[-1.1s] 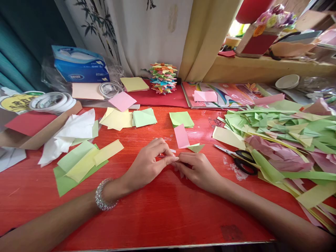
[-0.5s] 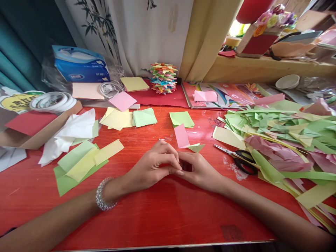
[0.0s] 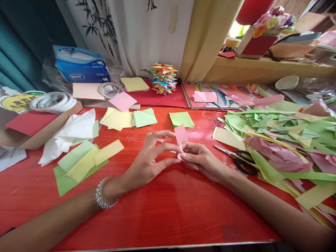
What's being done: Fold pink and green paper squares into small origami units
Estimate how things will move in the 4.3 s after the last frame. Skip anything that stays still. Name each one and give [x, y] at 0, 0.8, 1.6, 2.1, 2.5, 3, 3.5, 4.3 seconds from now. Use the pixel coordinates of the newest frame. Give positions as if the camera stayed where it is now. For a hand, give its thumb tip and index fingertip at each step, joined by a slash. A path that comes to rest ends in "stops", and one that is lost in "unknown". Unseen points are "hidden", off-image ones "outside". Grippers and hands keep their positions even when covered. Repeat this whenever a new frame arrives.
small folded pink origami unit: [180, 152] [178, 153] [179, 152] [174, 159] [174, 163] [164, 149] [167, 152] [167, 152]
creased pink paper square: [181, 134] [181, 134] [181, 134] [181, 134] [181, 134] [181, 134] [180, 128] [183, 158]
left hand: [177, 160]/[182, 155] [171, 155]/[173, 162] [175, 157]/[174, 156] [173, 153]/[170, 159] [174, 158]/[169, 166] [173, 151]/[168, 153] [163, 136]/[165, 132] [175, 151]/[171, 137]
right hand: [180, 155]/[180, 157] [179, 157]/[179, 157] [179, 156]/[178, 156] [172, 161]/[175, 166] [173, 164]/[179, 173] [185, 144]/[187, 148] [187, 148]/[180, 140] [186, 148]/[182, 152]

